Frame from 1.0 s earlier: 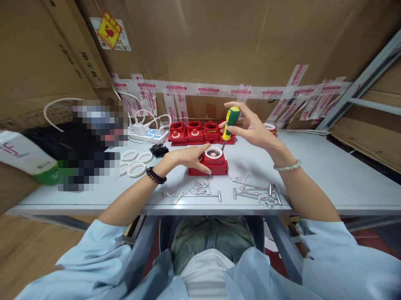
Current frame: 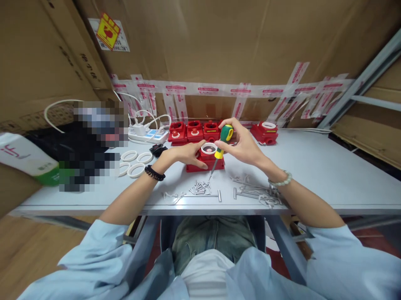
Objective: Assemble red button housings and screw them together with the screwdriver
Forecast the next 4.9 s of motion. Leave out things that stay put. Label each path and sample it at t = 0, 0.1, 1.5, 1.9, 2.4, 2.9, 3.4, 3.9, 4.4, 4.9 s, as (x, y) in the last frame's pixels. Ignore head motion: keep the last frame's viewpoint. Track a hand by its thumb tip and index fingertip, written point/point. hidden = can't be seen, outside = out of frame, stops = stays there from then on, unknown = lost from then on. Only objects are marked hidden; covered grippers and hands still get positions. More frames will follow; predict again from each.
green and yellow screwdriver: (222, 143) (223, 144) (243, 125) (243, 126) (244, 125) (251, 129) (251, 130) (245, 132) (242, 132) (226, 129)
right hand: (216, 145)/(222, 130) (215, 146)/(220, 132) (235, 123)/(243, 108) (234, 124)/(243, 108) (235, 123)/(245, 108) (241, 126)/(256, 114) (241, 127)/(255, 115) (236, 132)/(249, 119) (230, 132)/(241, 115) (221, 126)/(219, 110)

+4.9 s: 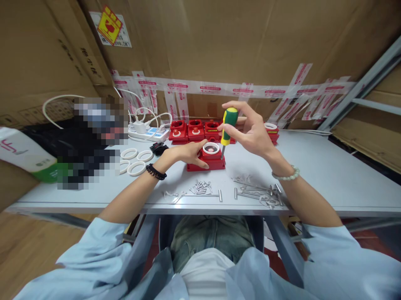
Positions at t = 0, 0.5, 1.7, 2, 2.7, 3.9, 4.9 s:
right hand: (223, 125)/(222, 109) (220, 128)/(223, 107) (221, 130)/(225, 106) (218, 134)/(222, 109) (224, 134)/(226, 109) (221, 136)/(224, 112) (222, 128)/(231, 114)

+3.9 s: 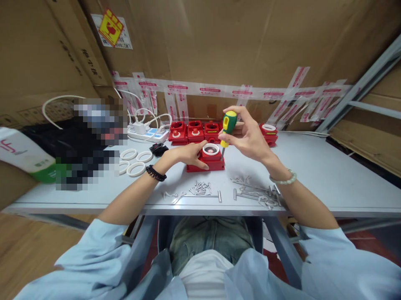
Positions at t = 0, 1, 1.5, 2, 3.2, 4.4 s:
green and yellow screwdriver: (227, 131) (233, 131) (231, 133) (239, 131) (241, 132) (226, 144)
red button housing with white ring: (207, 159) (207, 159) (206, 160) (216, 160) stops
left hand: (208, 169)/(208, 145) (211, 169)/(210, 148) (192, 168)/(193, 152) (205, 170)/(201, 153) (203, 168)/(203, 151) (204, 169)/(205, 152)
right hand: (220, 137)/(224, 114) (222, 130)/(230, 116) (223, 130)/(230, 118) (231, 130)/(234, 116) (229, 126)/(241, 114) (216, 142)/(224, 131)

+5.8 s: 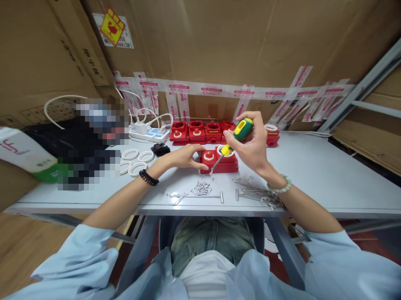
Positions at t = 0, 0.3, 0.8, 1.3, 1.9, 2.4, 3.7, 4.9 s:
green and yellow screwdriver: (235, 139) (233, 141) (244, 129) (239, 129) (233, 132) (232, 130) (209, 127) (212, 125)
red button housing with white ring: (219, 161) (219, 162) (225, 164) stops
left hand: (208, 169)/(207, 156) (209, 169)/(207, 157) (214, 173)/(211, 159) (217, 176)/(213, 159) stops
right hand: (224, 134)/(235, 123) (222, 134)/(234, 125) (236, 119)/(251, 112) (232, 120)/(244, 115) (226, 125)/(237, 118) (224, 124)/(235, 116) (207, 129)/(199, 114) (210, 127)/(203, 111)

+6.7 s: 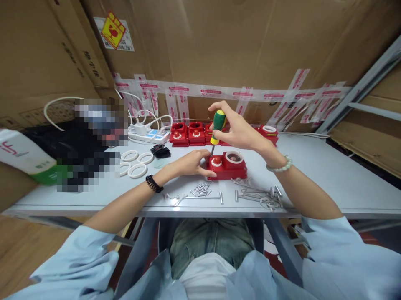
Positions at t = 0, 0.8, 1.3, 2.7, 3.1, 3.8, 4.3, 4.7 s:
green and yellow screwdriver: (217, 130) (218, 130) (217, 130) (223, 152) (232, 144) (238, 135) (234, 137) (235, 137)
right hand: (213, 133)/(207, 115) (211, 131)/(210, 115) (211, 134)/(211, 118) (214, 156)/(222, 144) (221, 146)/(232, 133) (227, 133)/(241, 122) (223, 137)/(236, 126) (227, 135)/(239, 127)

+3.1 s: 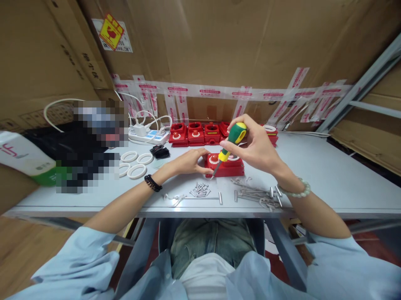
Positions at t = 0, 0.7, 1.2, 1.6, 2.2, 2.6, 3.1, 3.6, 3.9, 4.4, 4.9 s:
green and yellow screwdriver: (231, 144) (236, 135) (232, 137) (234, 137) (220, 137) (215, 137) stops
left hand: (212, 172)/(213, 158) (213, 174)/(213, 158) (214, 174)/(212, 158) (213, 174)/(212, 158) (213, 174)/(212, 159) (217, 165)/(215, 150) (217, 161)/(214, 157) stops
right hand: (219, 146)/(230, 133) (225, 133)/(239, 122) (221, 137)/(234, 126) (225, 135)/(237, 127) (217, 138)/(212, 118) (207, 134)/(209, 116) (205, 139)/(208, 110) (206, 140)/(209, 114) (209, 141)/(209, 113) (212, 142)/(209, 116) (209, 144)/(208, 119)

